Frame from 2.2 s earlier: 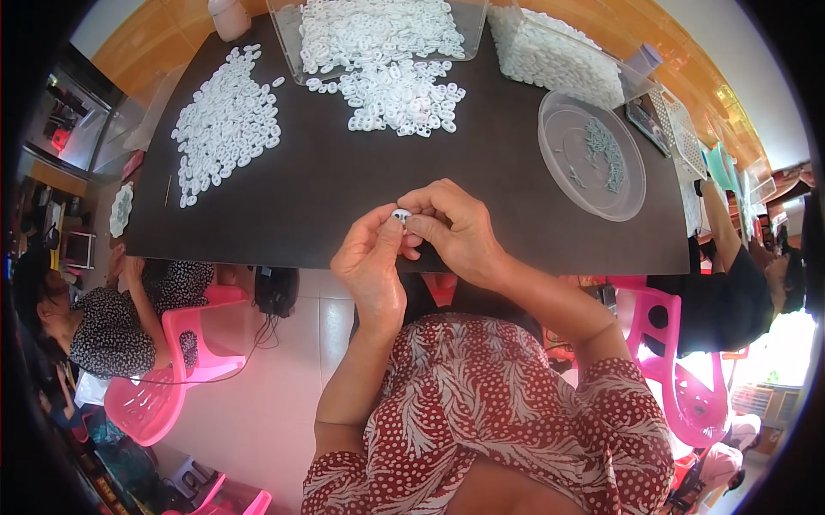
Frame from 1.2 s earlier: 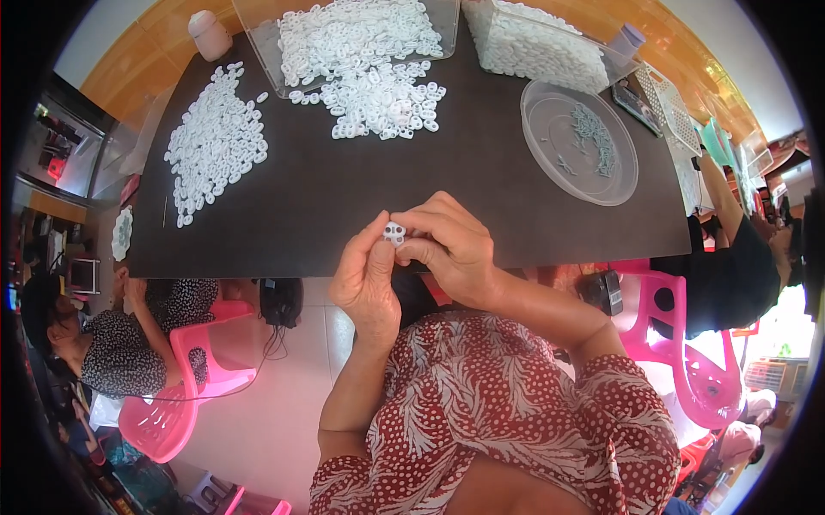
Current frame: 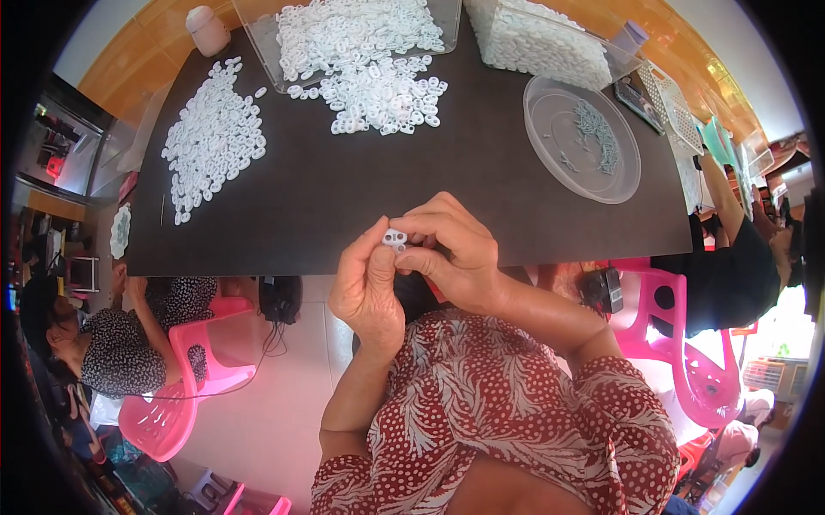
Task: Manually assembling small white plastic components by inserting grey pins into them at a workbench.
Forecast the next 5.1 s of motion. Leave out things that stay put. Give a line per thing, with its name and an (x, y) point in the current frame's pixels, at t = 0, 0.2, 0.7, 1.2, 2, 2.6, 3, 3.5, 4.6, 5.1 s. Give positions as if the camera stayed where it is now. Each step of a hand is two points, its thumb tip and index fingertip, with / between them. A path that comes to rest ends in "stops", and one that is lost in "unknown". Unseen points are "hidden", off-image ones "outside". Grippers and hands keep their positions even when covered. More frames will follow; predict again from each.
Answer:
white two-hole plastic cord lock: (394, 239) (394, 241) (395, 244) (389, 240) (397, 249) (409, 228) (494, 82) hidden hidden hidden
left hand: (386, 248)/(381, 223) (384, 251)/(382, 227) (382, 253)/(382, 231) (378, 250)/(378, 229) (379, 258)/(385, 242) (393, 239)/(395, 217) (392, 166)/(395, 131) (392, 150)/(406, 124) (405, 167)/(410, 163) (409, 175)/(415, 164)
right hand: (402, 252)/(401, 226) (398, 256)/(402, 226) (397, 259)/(402, 225) (390, 253)/(396, 223) (393, 260)/(402, 233) (415, 229)/(420, 217) (502, 87)/(502, 75) outside (569, 140)/(569, 130) (548, 136)/(549, 138)

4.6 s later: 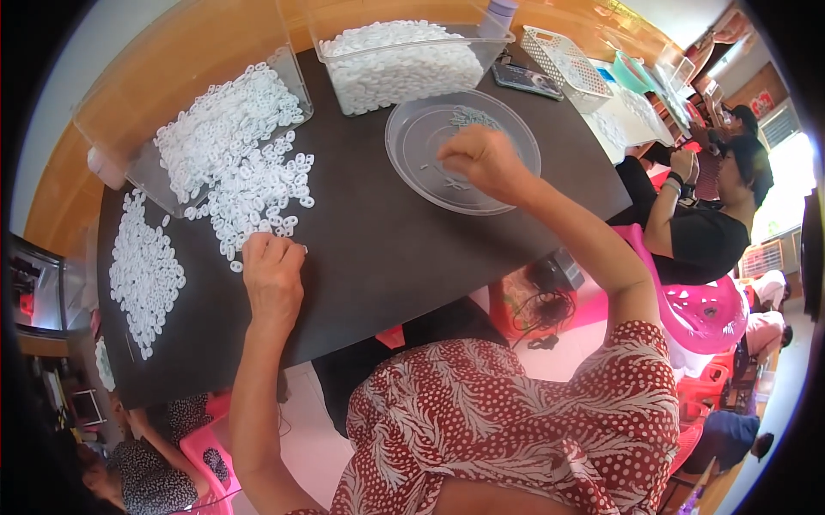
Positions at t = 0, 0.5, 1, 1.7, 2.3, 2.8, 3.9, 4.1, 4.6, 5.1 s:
small white plastic insert: hidden hidden hidden (255, 272) (255, 272) hidden hidden hidden hidden (279, 333)
small grey pin: hidden hidden (339, 238) (289, 274) (329, 239) (334, 237) (316, 279) (317, 284) (317, 294) (316, 308)
left hand: (297, 256)/(300, 252) (305, 260)/(304, 251) (335, 250)/(331, 239) (279, 273)/(289, 281) (289, 266)/(288, 251) (311, 252)/(310, 249) (309, 278)/(315, 284) (309, 284)/(314, 289) (312, 299)/(308, 291) (307, 311)/(301, 300)
right hand: (447, 161)/(443, 151) (431, 160)/(434, 161) (347, 235)/(353, 234) (295, 273)/(299, 272) (341, 233)/(341, 233) (348, 235)/(350, 234) (325, 277)/(323, 273) (328, 283)/(325, 278) (325, 296)/(328, 291) (323, 303)/(325, 303)

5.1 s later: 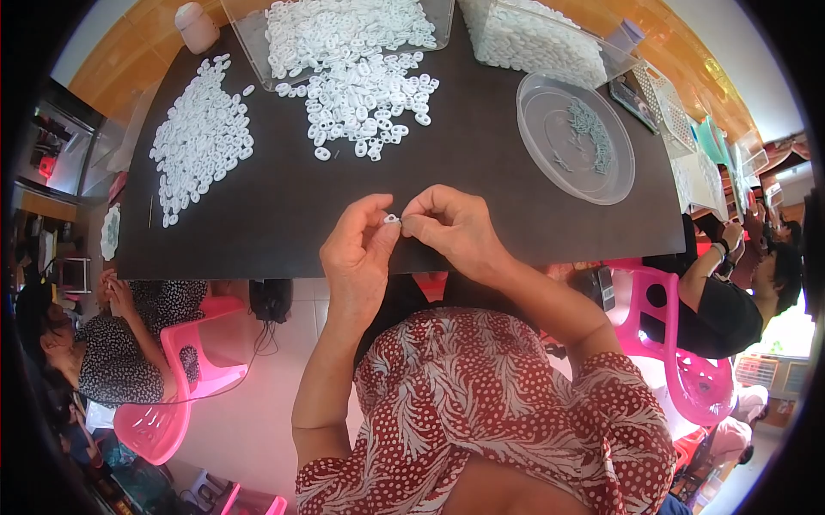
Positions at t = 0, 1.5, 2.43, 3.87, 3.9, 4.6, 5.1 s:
small white plastic insert: (392, 220) (384, 231) (369, 230) (361, 227) stops
small grey pin: (401, 223) (399, 223) (388, 225) (382, 217) stops
left hand: (392, 222)/(390, 208) (393, 231)/(395, 215) (382, 234)/(382, 214) (378, 226)/(373, 209) (378, 227)/(373, 209) unknown
right hand: (412, 219)/(411, 221) (407, 225)/(409, 230) (404, 212)/(404, 209) (402, 141)/(395, 132) (402, 142)/(395, 134) (407, 159)/(405, 148) (406, 142)/(409, 139)

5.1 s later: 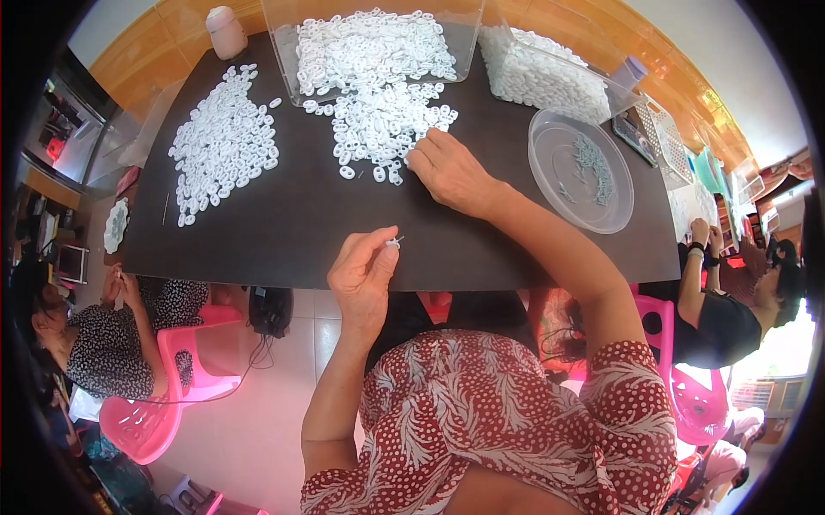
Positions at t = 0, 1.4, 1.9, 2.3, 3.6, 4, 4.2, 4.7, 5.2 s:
small white plastic insert: (391, 243) (400, 240) (402, 248) (400, 250) (405, 253) (404, 253) (406, 253) (410, 259) (408, 265)
white oval plastic shell: hidden (412, 224) (410, 228) (408, 234) (401, 243) (403, 242) (406, 243) (409, 250) (406, 257)
left hand: (396, 246)/(392, 229) (400, 242)/(400, 227) (397, 246)/(398, 238) (395, 248)/(396, 242) (397, 250)/(391, 230) (392, 245)/(389, 231) (393, 249)/(393, 232) (401, 261)/(401, 238) (399, 268)/(398, 246)
right hand: (424, 169)/(428, 167) (421, 222)/(413, 213) (419, 226)/(411, 219) (417, 229)/(408, 224) (414, 238)/(407, 236) (411, 262)/(406, 242) (414, 258)/(412, 238) (418, 265)/(415, 243) (414, 270)/(412, 247)

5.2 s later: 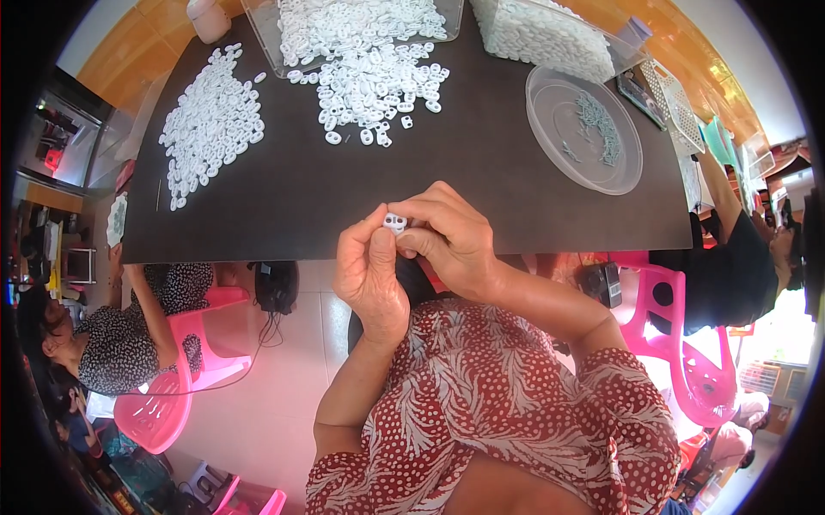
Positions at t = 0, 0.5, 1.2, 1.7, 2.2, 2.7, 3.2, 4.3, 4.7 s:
small white plastic insert: (397, 229) (395, 242) (412, 263) hidden hidden hidden hidden hidden hidden
white oval plastic shell: (394, 220) (392, 233) (409, 254) (428, 268) (432, 247) (430, 253) (429, 240) hidden hidden
left hand: (386, 232)/(385, 209) (381, 243)/(380, 220) (396, 271)/(393, 239) (414, 288)/(413, 257) (417, 259)/(415, 236) (415, 267)/(417, 244) (415, 256)/(417, 231) (344, 146)/(348, 142) (390, 161)/(380, 162)
right hand: (405, 234)/(399, 209) (393, 249)/(398, 219) (405, 271)/(416, 237) (416, 281)/(431, 250) (420, 259)/(439, 233) (418, 265)/(436, 236) (418, 248)/(433, 230) outside (435, 146)/(434, 130)

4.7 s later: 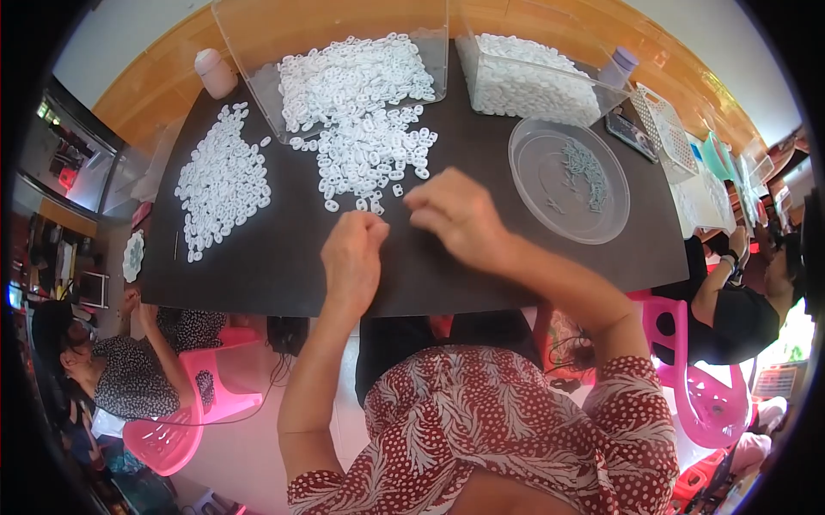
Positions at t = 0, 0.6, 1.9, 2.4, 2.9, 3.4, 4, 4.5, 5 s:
small grey pin: hidden (437, 225) (415, 252) (414, 261) (405, 266) (394, 267) (382, 263) (353, 256) (349, 258)
small white plastic insert: (397, 189) (398, 189) (405, 256) (406, 265) (400, 270) (389, 271) (381, 268) (349, 263) (345, 264)
left hand: (382, 227)/(374, 228) (395, 207)/(398, 198) (406, 252)/(412, 251) (406, 264)/(411, 261) (404, 268)/(408, 268) (389, 268)/(393, 264) (383, 267)/(387, 262) (346, 264)/(347, 255) (343, 264)/(345, 257)
right hand: (420, 214)/(418, 200) (444, 225)/(449, 224) (425, 251)/(425, 247) (423, 262)/(422, 260) (415, 266)/(415, 269) (406, 262)/(407, 264) (391, 261)/(395, 263) (362, 207)/(369, 203) (368, 219)/(369, 214)

